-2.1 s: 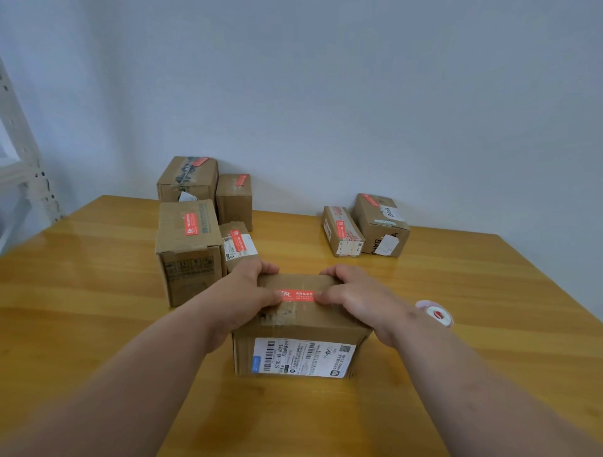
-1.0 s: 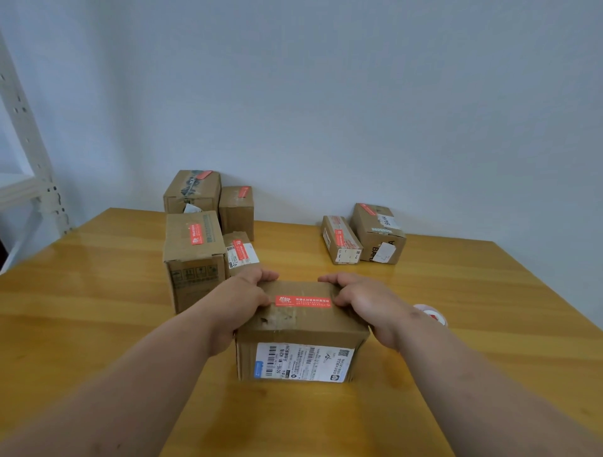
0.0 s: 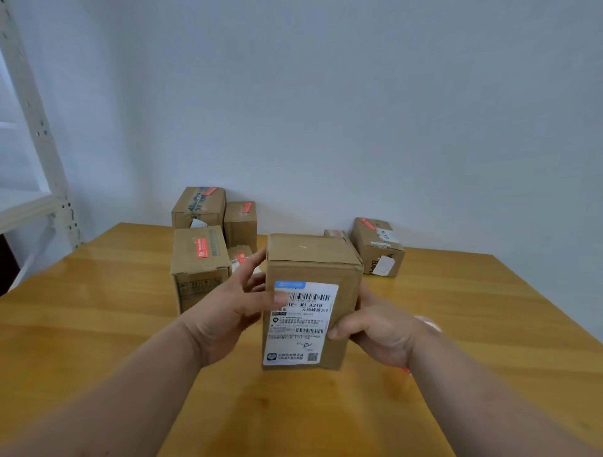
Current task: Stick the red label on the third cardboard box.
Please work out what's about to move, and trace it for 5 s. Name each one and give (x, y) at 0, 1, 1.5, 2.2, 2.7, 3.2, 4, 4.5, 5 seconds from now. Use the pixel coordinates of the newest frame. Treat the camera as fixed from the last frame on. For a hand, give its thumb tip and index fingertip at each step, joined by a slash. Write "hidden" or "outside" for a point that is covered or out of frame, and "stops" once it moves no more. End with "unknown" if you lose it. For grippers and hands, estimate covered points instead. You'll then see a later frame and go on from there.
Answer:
cardboard box with white and blue shipping label: (309, 302) (293, 339) (299, 341) stops
left hand: (293, 309)/(285, 255) (283, 356)/(264, 277) (288, 350)/(266, 279) (285, 349)/(264, 282) (242, 309)/(243, 304) (244, 319)/(255, 295) (250, 303)/(254, 293) (258, 299)/(268, 296) (267, 300)/(264, 297)
right hand: (332, 343)/(319, 273) (333, 347)/(324, 283) (298, 309)/(299, 294) (289, 312)/(289, 298) (291, 313)/(292, 301) (291, 313)/(293, 301) (290, 311)/(293, 301) (319, 295)/(299, 299) (319, 297)/(299, 299)

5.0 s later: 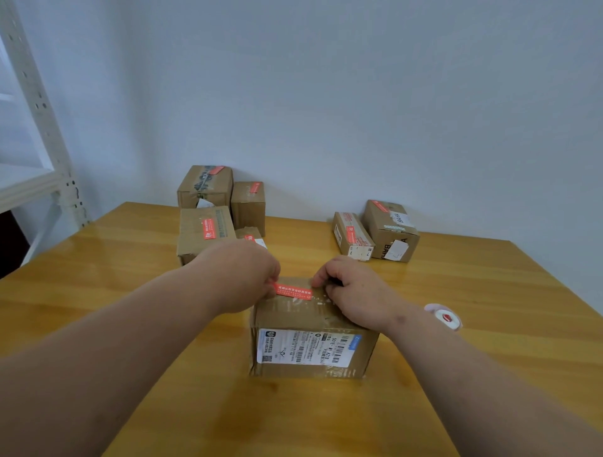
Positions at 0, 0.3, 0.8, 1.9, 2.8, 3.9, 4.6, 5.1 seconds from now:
red label: (289, 291) (290, 290) (292, 292) (287, 290) (287, 290) (281, 289) (283, 288) (275, 286)
left hand: (278, 285)/(274, 282) (266, 282)/(271, 279) (265, 289)/(283, 278) (265, 279)/(275, 278) (263, 284)/(268, 275) (273, 309)/(268, 273) stops
right hand: (332, 282)/(311, 284) (333, 282)/(311, 283) (333, 283)/(311, 283) (332, 283)/(311, 283) (327, 285)/(312, 285) (309, 289)/(301, 285) (306, 287)/(302, 286) (304, 273)/(303, 282)

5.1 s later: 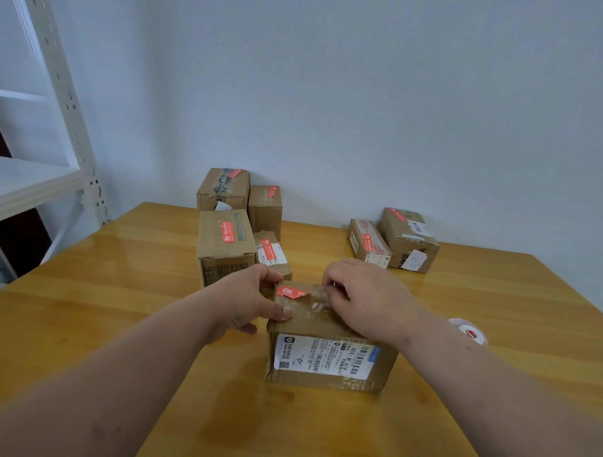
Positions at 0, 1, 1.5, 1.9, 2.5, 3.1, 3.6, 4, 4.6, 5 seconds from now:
red label: (295, 293) (300, 288) (313, 280) (318, 284) (320, 287) (321, 277) (321, 278) stops
left hand: (294, 315)/(287, 278) (295, 313)/(288, 277) (294, 317)/(288, 279) (281, 279)/(294, 275) (283, 277)/(283, 284) (301, 251)/(300, 276) (306, 288)/(313, 287) (316, 283)/(323, 275) (325, 275)/(327, 263) (331, 281)/(334, 271)
right hand: (325, 281)/(323, 291) (316, 282)/(314, 273) (337, 274)/(332, 262) (344, 277)/(337, 268) (345, 278)/(339, 271) (338, 265)/(334, 260) (337, 262)/(337, 258) (333, 277)/(321, 276) (321, 275)/(322, 277) (324, 276)/(326, 266)

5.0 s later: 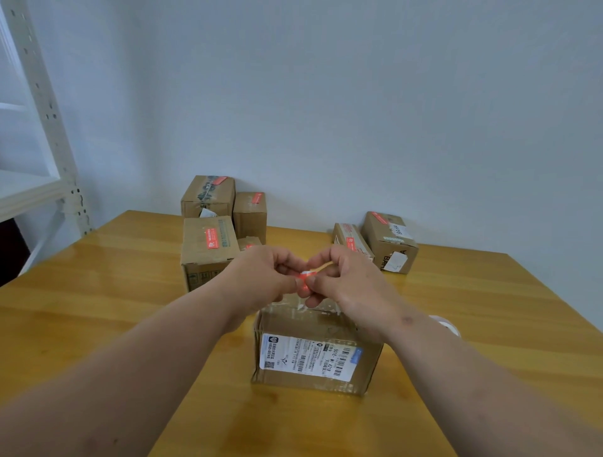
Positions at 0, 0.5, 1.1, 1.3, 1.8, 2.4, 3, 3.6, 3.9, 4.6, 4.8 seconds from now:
red label: (305, 279) (309, 288) (306, 295) (304, 298) (301, 314) (294, 328) (294, 340) (287, 356) (298, 362) outside outside
left hand: (310, 282)/(313, 272) (301, 293)/(299, 288) (302, 295)/(300, 288) (299, 293)/(298, 287) (308, 304)/(300, 306) (304, 319)/(292, 320) (304, 330)/(291, 336) (289, 350)/(280, 358) (299, 357)/(289, 362) (285, 454)/outside outside
right hand: (303, 277)/(305, 267) (310, 279)/(315, 280) (297, 297)/(299, 294) (299, 298)/(295, 296) (302, 298)/(302, 293) (288, 335)/(296, 310) (294, 335)/(293, 338) (282, 351)/(281, 355) (297, 360)/(293, 358) outside outside

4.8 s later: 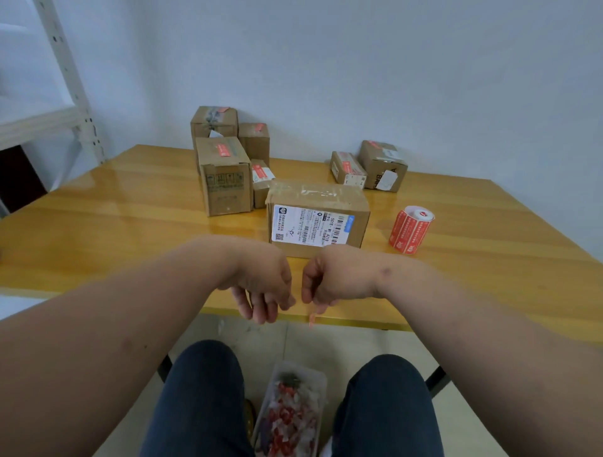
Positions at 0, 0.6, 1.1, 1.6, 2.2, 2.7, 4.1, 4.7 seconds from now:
left hand: (292, 300)/(285, 305) (302, 237)/(294, 250) (288, 187)/(288, 173) (331, 214)/(313, 183) (368, 180)/(371, 153) (405, 225)/(410, 211) (404, 222)/(401, 231) (406, 221)/(398, 230)
right hand: (317, 305)/(306, 303) (316, 261)/(309, 263) (331, 199)/(332, 189) (393, 188)/(376, 173) (408, 223)/(394, 201) (408, 231)/(411, 201) (408, 226)/(416, 224) (413, 227)/(420, 226)

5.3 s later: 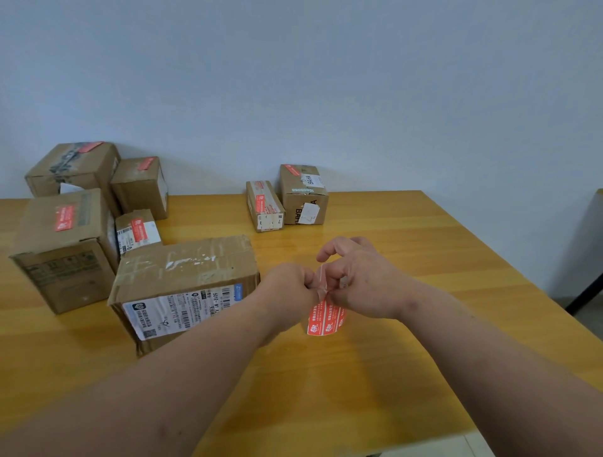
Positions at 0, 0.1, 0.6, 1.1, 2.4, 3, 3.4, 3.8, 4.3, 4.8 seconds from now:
left hand: (321, 287)/(318, 297) (321, 287)/(318, 298) (322, 290)/(323, 298) (323, 292)/(323, 300) (322, 280)/(312, 294) (320, 283)/(317, 295) (320, 281)/(317, 294) (322, 279)/(319, 292) (322, 282)/(323, 292) (326, 276)/(327, 285)
right hand: (324, 296)/(338, 299) (323, 298)/(338, 300) (326, 300)/(340, 302) (324, 301)/(338, 301) (320, 289)/(326, 287) (320, 290)/(328, 291) (319, 287)/(323, 281) (320, 296)/(329, 292) (324, 297)/(334, 295) (326, 292)/(328, 287)

